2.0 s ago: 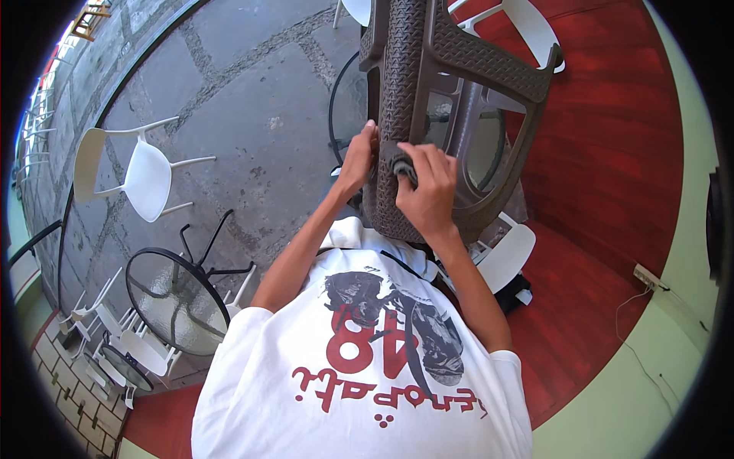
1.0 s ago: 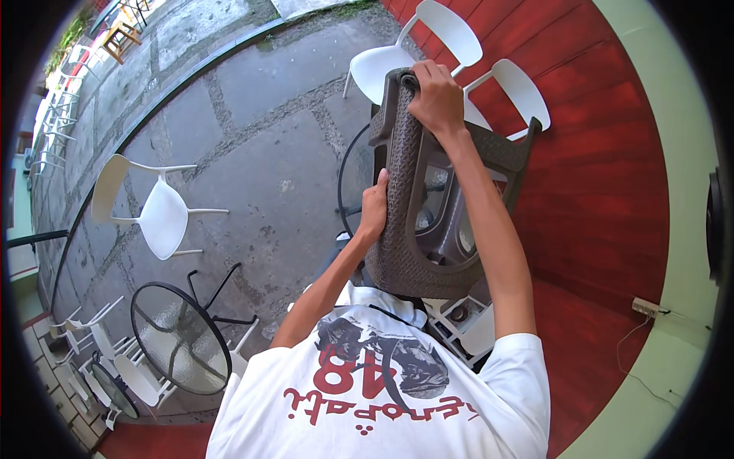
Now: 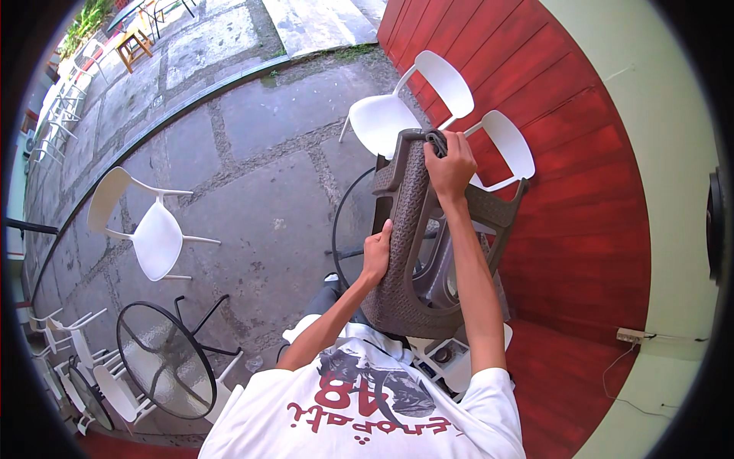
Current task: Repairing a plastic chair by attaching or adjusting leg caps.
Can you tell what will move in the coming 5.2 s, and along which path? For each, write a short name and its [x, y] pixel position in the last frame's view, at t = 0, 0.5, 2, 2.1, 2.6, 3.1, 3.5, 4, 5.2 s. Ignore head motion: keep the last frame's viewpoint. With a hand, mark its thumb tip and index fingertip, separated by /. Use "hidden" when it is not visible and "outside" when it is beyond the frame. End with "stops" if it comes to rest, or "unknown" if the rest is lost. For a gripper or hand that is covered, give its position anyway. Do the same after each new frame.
dark folded cloth: [436, 142] [435, 135] [431, 210] [430, 228] [406, 271] [431, 321] [461, 310] [489, 251] [404, 202]
left hand: [388, 221]/[394, 245] [385, 220]/[392, 244] [393, 217]/[395, 245] [389, 217]/[392, 245] [380, 217]/[389, 243] [377, 214]/[391, 233] [371, 212]/[386, 226] [366, 211]/[379, 218] [374, 219]/[373, 225]
right hand: [433, 139]/[442, 130] [424, 138]/[435, 132] [426, 214]/[436, 207] [426, 228]/[430, 217] [409, 271]/[403, 253] [432, 323]/[425, 307] [462, 312]/[460, 293] [492, 259]/[493, 237] [401, 205]/[414, 194]

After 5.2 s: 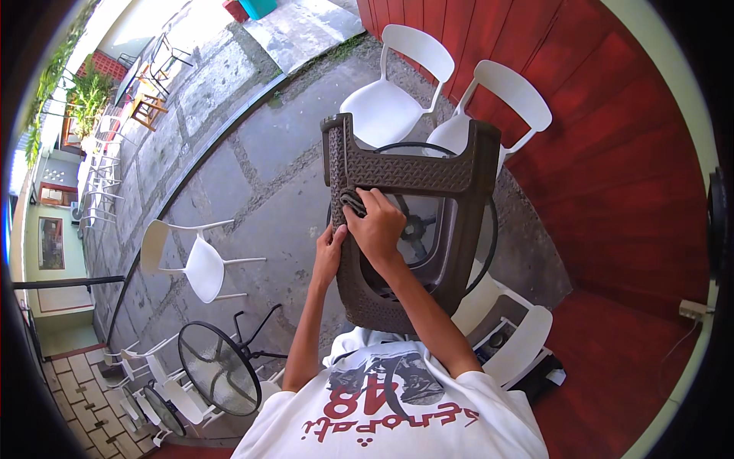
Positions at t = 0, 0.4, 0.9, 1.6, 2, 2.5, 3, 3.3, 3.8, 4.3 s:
brown woven-pattern plastic stool: [408, 224] [419, 222] [408, 228] [402, 225] [398, 230] [395, 226] [412, 235] [413, 232] [401, 224] [369, 222]
dark folded cloth: [352, 201] [342, 185] [455, 174] [360, 179] [471, 154] [467, 199] [458, 186] [378, 170] [389, 104] [466, 145]
left hand: [339, 223]/[348, 227] [357, 225]/[349, 207] [349, 228]/[345, 216] [334, 231]/[344, 234] [333, 225]/[342, 233] [326, 224]/[336, 234] [359, 234]/[355, 222] [361, 237]/[351, 223] [359, 223]/[354, 207] [395, 240]/[388, 218]
right hand: [351, 205]/[361, 189] [340, 194]/[341, 177] [443, 175]/[458, 171] [353, 189]/[360, 169] [467, 157]/[476, 144] [462, 200]/[471, 184] [456, 186]/[464, 170] [383, 173]/[374, 154] [385, 106]/[387, 92] [459, 141]/[465, 123]

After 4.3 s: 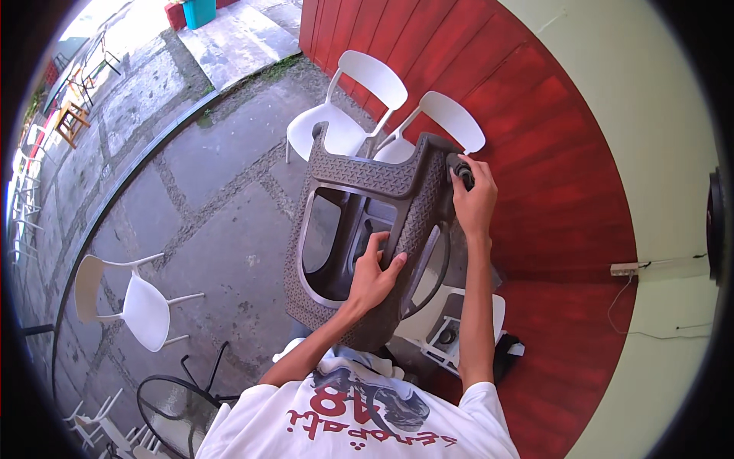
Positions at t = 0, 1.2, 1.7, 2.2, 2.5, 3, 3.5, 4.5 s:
brown woven-pattern plastic stool: [372, 241] [370, 245] [388, 244] [395, 238] [388, 221] [390, 219] [386, 233] [385, 241]
dark folded cloth: [462, 173] [459, 243] [468, 277] [468, 302] [407, 314] [269, 280] [253, 288] [401, 337]
left hand: [402, 254]/[387, 236] [404, 277]/[404, 254] [398, 288]/[403, 269] [390, 283]/[401, 271] [366, 263]/[384, 258] [368, 246]/[368, 253] [361, 265]/[346, 259] [344, 275]/[334, 254]
right hand: [457, 170]/[462, 156] [452, 241]/[464, 235] [465, 273]/[478, 268] [465, 297]/[481, 297] [408, 305]/[420, 312] [273, 277]/[278, 285] [257, 285]/[262, 296] [392, 337]/[412, 338]

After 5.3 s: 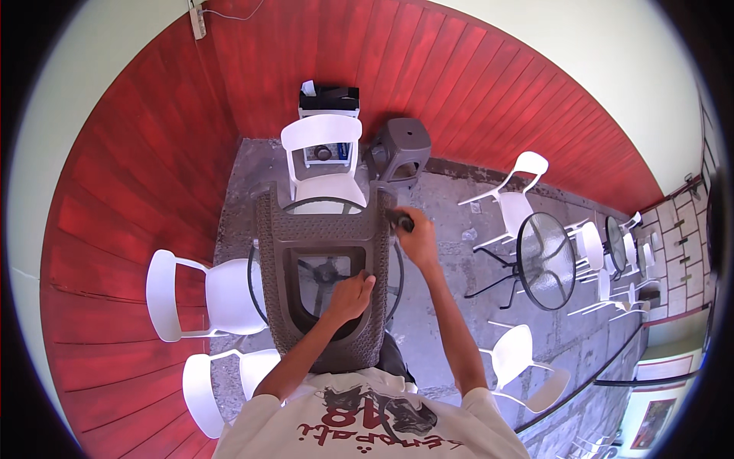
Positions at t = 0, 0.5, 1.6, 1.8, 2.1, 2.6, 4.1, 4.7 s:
brown woven-pattern plastic stool: [326, 281] [319, 276] [315, 267] [319, 267] [317, 268] [313, 259] [314, 263] [322, 255]
dark folded cloth: [400, 220] [374, 246] [367, 264] [365, 315] [378, 274] [351, 345] [368, 328] [388, 332]
left hand: [373, 277]/[365, 282] [343, 212]/[342, 208] [348, 196]/[343, 203] [357, 197]/[350, 205] [354, 195]/[348, 203] [354, 194]/[348, 201] [242, 283]/[257, 278] [271, 293]/[280, 284]
right hand: [397, 224]/[397, 208] [382, 251]/[373, 232] [375, 269]/[365, 251] [372, 319]/[359, 302] [378, 281]/[371, 263] [349, 347]/[340, 330] [365, 332]/[360, 314] [384, 332]/[385, 315]

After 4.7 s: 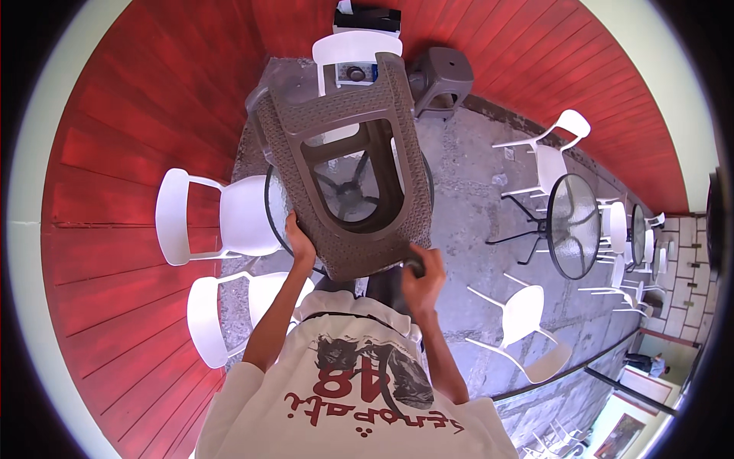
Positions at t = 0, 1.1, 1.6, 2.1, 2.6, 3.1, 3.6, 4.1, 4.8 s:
brown woven-pattern plastic stool: [351, 172] [357, 172] [358, 167] [360, 168] [358, 174] [365, 168] stops
dark folded cloth: [414, 265] [367, 277] [405, 244] [437, 206] [449, 215] [443, 252] [398, 228] [380, 218] [383, 231]
left hand: [290, 209]/[300, 201] [300, 210]/[313, 200] [298, 205]/[313, 197] [302, 206]/[318, 197] [319, 234]/[327, 224] [333, 231]/[339, 222] [347, 223]/[348, 215] [347, 228]/[361, 224] [354, 232]/[357, 228]
right hand: [410, 264]/[413, 245] [370, 275]/[367, 258] [400, 244]/[406, 230] [427, 203]/[434, 194] [440, 216]/[441, 203] [445, 253]/[430, 244] [395, 231]/[380, 217] [382, 224]/[369, 214] [380, 234]/[370, 222]

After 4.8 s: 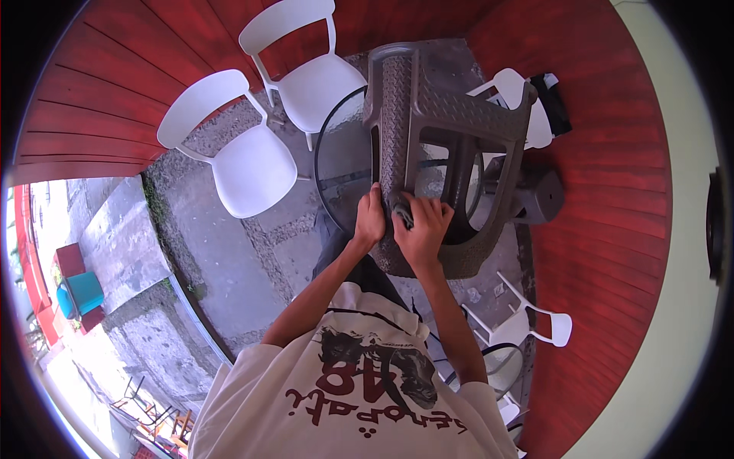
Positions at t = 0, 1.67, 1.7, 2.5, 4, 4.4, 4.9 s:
dark folded cloth: [403, 213] [406, 172] [404, 187] [407, 186] [460, 113] [450, 154] [441, 127]
left hand: [376, 188]/[378, 189] [382, 191]/[389, 201] [381, 192]/[388, 201] [385, 220]/[382, 204] [403, 108]/[395, 104] [409, 105]/[405, 110] [406, 105]/[406, 104]
right hand: [397, 211]/[404, 195] [399, 173]/[411, 159] [395, 190]/[407, 176] [403, 190]/[409, 167] [446, 122]/[449, 104] [444, 161]/[445, 142] [431, 128]/[447, 120]

